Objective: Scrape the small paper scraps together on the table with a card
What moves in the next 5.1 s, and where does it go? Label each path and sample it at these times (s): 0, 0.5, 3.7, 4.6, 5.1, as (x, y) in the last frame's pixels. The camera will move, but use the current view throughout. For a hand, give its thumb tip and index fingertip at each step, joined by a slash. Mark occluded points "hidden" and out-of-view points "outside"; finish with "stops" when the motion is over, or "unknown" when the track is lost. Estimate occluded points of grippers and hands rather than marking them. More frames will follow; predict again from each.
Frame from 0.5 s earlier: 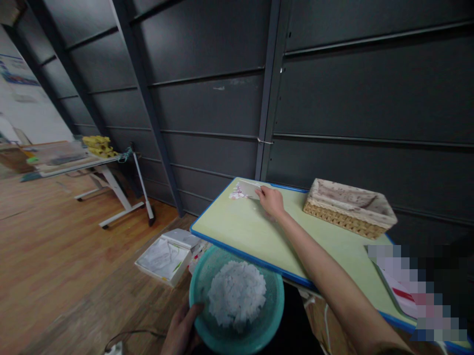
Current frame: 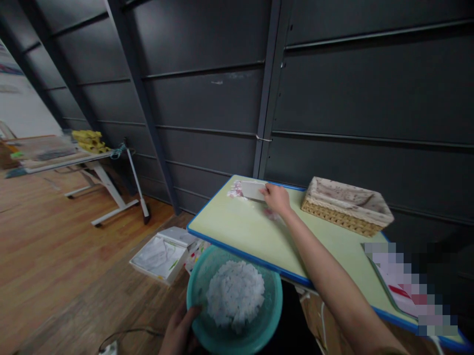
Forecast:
white card: (253, 191) (253, 193) (246, 196) (243, 199) (244, 215)
pile of pink and white paper scraps: (236, 190) (237, 191) (246, 187) stops
small white paper scrap: hidden hidden (229, 210) (229, 210) (229, 233)
right hand: (262, 190)/(264, 193) (262, 191)/(263, 193) (255, 194)/(256, 196) (251, 197)/(254, 202) (250, 211)/(257, 212)

